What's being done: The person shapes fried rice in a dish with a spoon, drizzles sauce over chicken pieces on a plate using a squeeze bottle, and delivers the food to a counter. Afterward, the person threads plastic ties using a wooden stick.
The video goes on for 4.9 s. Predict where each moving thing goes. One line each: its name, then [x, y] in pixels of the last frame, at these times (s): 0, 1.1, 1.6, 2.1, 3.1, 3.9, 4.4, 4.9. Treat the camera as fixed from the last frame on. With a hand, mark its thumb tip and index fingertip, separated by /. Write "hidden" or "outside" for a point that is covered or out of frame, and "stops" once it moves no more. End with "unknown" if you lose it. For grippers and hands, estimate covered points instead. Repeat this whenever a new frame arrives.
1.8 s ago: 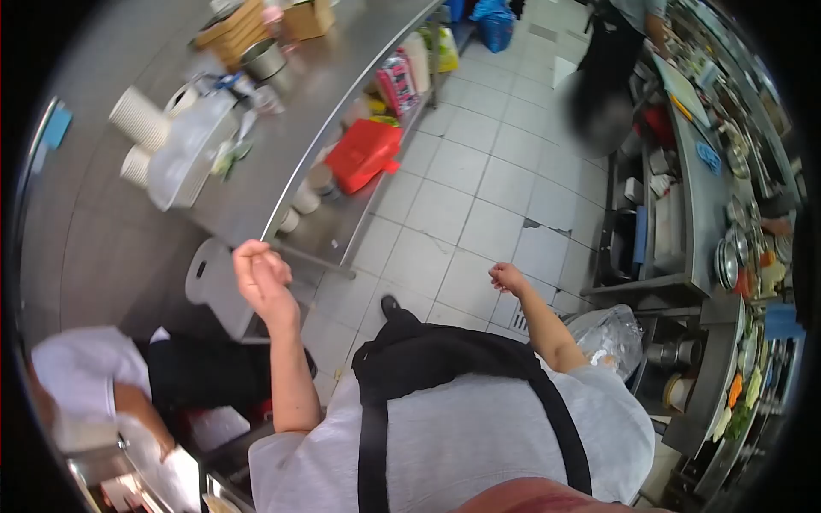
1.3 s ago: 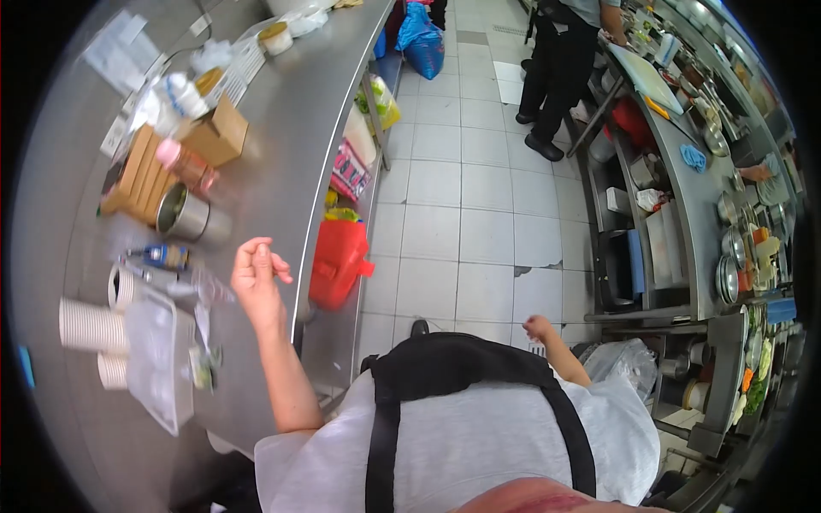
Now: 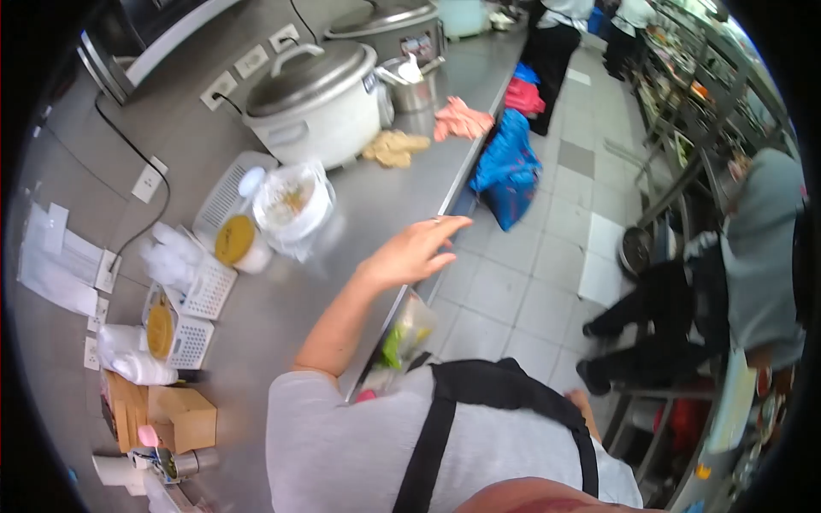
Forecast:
blue plastic sack: [508, 168] [508, 168] [508, 168] [508, 168] [507, 168] [501, 185] [512, 168] [512, 168]
pointed wooden stick: hidden hidden hidden hidden [602, 212] [608, 212] [604, 192] [593, 184]

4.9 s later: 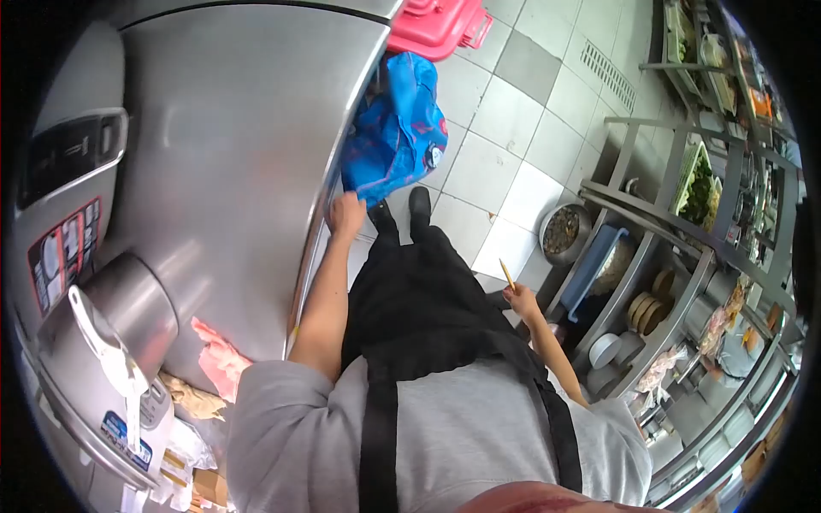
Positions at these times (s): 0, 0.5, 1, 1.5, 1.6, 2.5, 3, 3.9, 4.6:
blue plastic sack: [396, 132] [409, 122] [420, 119] [404, 123] [403, 120] [393, 126] [386, 124] [386, 121] [398, 122]
pointed wooden stick: [508, 276] [510, 207] [513, 116] [445, 99] [444, 104] [439, 99] [428, 117] [427, 112] [420, 104]
left hand: [360, 197]/[352, 200] [421, 107]/[380, 81] [428, 110]/[425, 89] [422, 138]/[427, 111] [418, 138]/[409, 117] [432, 119]/[425, 113] [426, 130]/[421, 126] [409, 118]/[407, 127] [410, 118]/[400, 117]
right hand: [503, 289]/[506, 289] [516, 211]/[516, 214] [525, 116]/[520, 114] [466, 89]/[454, 90] [462, 93]/[450, 97] [453, 81]/[443, 82] [440, 107]/[431, 109] [436, 97]/[432, 99] [435, 94]/[426, 94]

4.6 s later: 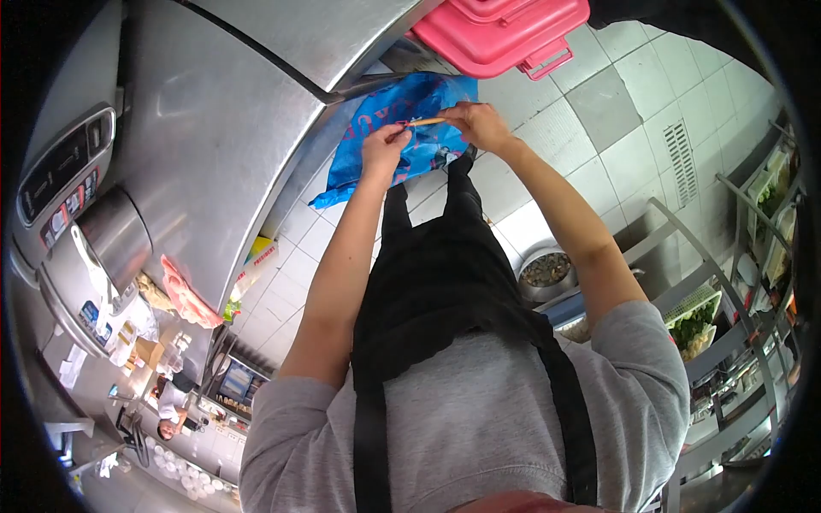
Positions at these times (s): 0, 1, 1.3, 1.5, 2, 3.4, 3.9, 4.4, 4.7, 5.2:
pointed wooden stick: [428, 122] [413, 107] [404, 99] [430, 120] [442, 207] [449, 120] [448, 112] [453, 116] [449, 117] [436, 100]
left hand: [411, 131]/[405, 124] [418, 113]/[420, 99] [426, 114]/[426, 105] [417, 117]/[415, 115] [433, 217]/[423, 211] [412, 100]/[418, 109] [416, 103]/[421, 110] [421, 115]/[424, 110] [419, 114]/[422, 109] [410, 109]/[414, 106]
right hand: [449, 117]/[441, 112] [421, 109]/[425, 116] [423, 100]/[429, 105] [440, 122]/[439, 115] [461, 212]/[468, 206] [484, 132]/[473, 121] [487, 116]/[476, 106] [493, 123]/[480, 112] [485, 128]/[475, 119] [467, 107]/[460, 102]

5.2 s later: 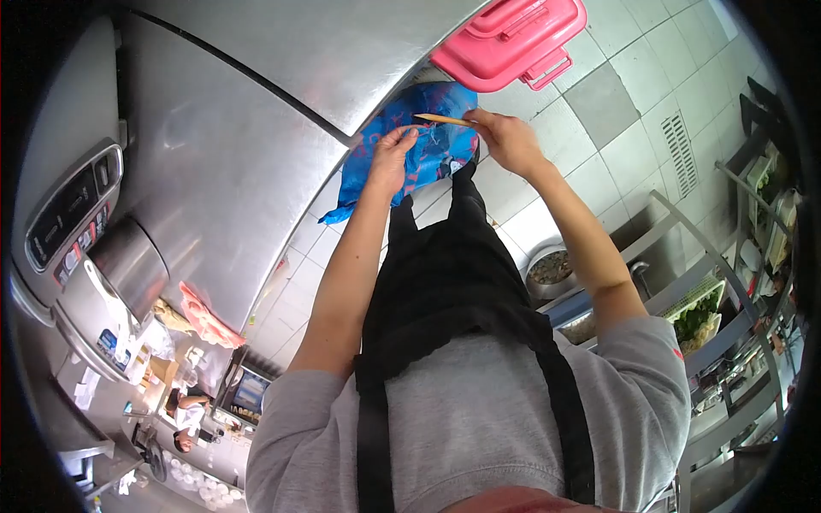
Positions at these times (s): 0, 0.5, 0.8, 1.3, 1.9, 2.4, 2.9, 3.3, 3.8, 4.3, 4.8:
blue plastic sack: [413, 141] [417, 142] [416, 144] [416, 144] [414, 148] [406, 155] [403, 151] [402, 151] [398, 150] [395, 150] [404, 147]
pointed wooden stick: [444, 119] [458, 129] [460, 118] [448, 116] [453, 115] [499, 129] [494, 131] [488, 133] [489, 125] [484, 129] [492, 137]
left hand: [418, 128]/[421, 124] [420, 126]/[424, 124] [422, 128]/[424, 121] [418, 141]/[414, 134] [427, 136]/[417, 126] [429, 142]/[435, 133] [448, 165]/[451, 156] [449, 140]/[450, 127] [436, 129]/[438, 129] [444, 124]/[446, 124] [457, 132]/[457, 135]
right hand: [475, 126]/[467, 120] [494, 141]/[482, 125] [486, 130]/[483, 121] [436, 140]/[439, 148] [428, 133]/[433, 142] [468, 140]/[473, 148] [468, 138]/[470, 152] [460, 149]/[462, 145] [469, 143]/[471, 145] [458, 147]/[466, 146] [466, 154]/[474, 154]

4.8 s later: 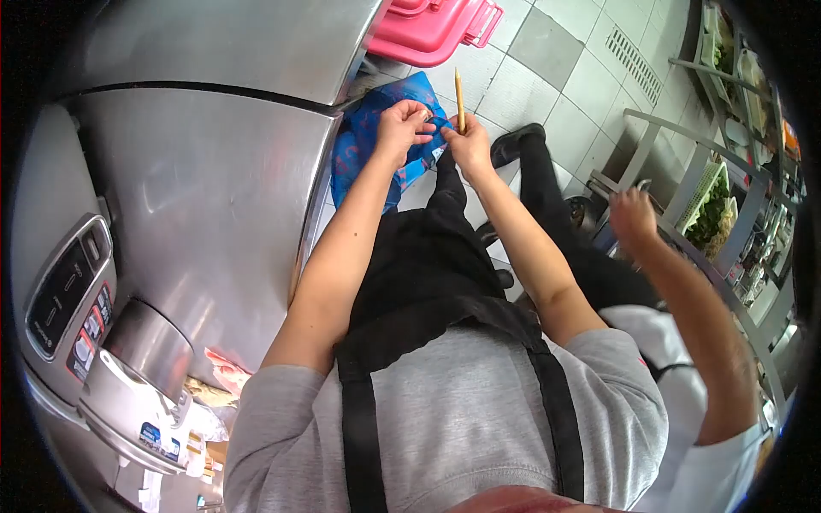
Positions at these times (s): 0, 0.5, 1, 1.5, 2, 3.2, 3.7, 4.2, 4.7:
blue plastic sack: [382, 139] [393, 133] [397, 129] [420, 147] [410, 140] [410, 137] [405, 140] [402, 139] [410, 140]
pointed wooden stick: [460, 101] [455, 135] [459, 96] [494, 74] [452, 79] [449, 91] [448, 89] [456, 87] [437, 84]
left hand: [426, 107]/[428, 109] [433, 94]/[433, 96] [447, 98]/[449, 100] [443, 87]/[410, 42] [404, 105]/[407, 106] [429, 101]/[425, 103] [423, 108]/[422, 103] [436, 112]/[422, 97] [411, 104]/[413, 106]
right hand: [442, 126]/[451, 124] [464, 154]/[458, 156] [452, 113]/[455, 111] [473, 92]/[470, 85] [433, 98]/[433, 101] [440, 117]/[436, 106] [439, 116]/[437, 107] [439, 108]/[438, 106] [426, 103]/[429, 106]

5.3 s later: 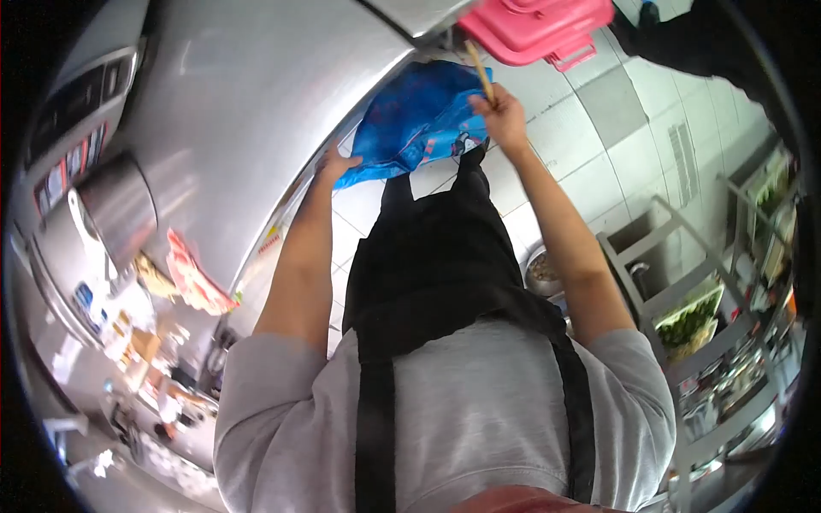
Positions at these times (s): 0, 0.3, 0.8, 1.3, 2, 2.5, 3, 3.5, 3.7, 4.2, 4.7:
blue plastic sack: [417, 122] [413, 126] [388, 140] [381, 164] [382, 155] [385, 150] [391, 146] [391, 146] [396, 146] stops
pointed wooden stick: [481, 73] [520, 47] [372, 160] [391, 143] [416, 122] [399, 138] [378, 161] [375, 172] [376, 171] [366, 173] [361, 173]
left hand: [359, 153]/[339, 136] [343, 181]/[338, 182] [344, 171]/[345, 172] [360, 157]/[357, 147] [319, 176]/[324, 175] [366, 145]/[366, 148] [360, 154]/[359, 154] [365, 160]/[360, 157] [371, 166]/[361, 157] [364, 165]/[348, 158] [368, 168]/[359, 159]
right hand: [467, 99]/[479, 92] [516, 64]/[524, 62] [376, 174]/[379, 146] [377, 129]/[374, 118] [411, 136]/[414, 137] [390, 149]/[392, 140] [401, 163]/[391, 156] [398, 173]/[387, 166] [400, 176]/[388, 169] [395, 178]/[375, 167] [388, 181]/[366, 166]

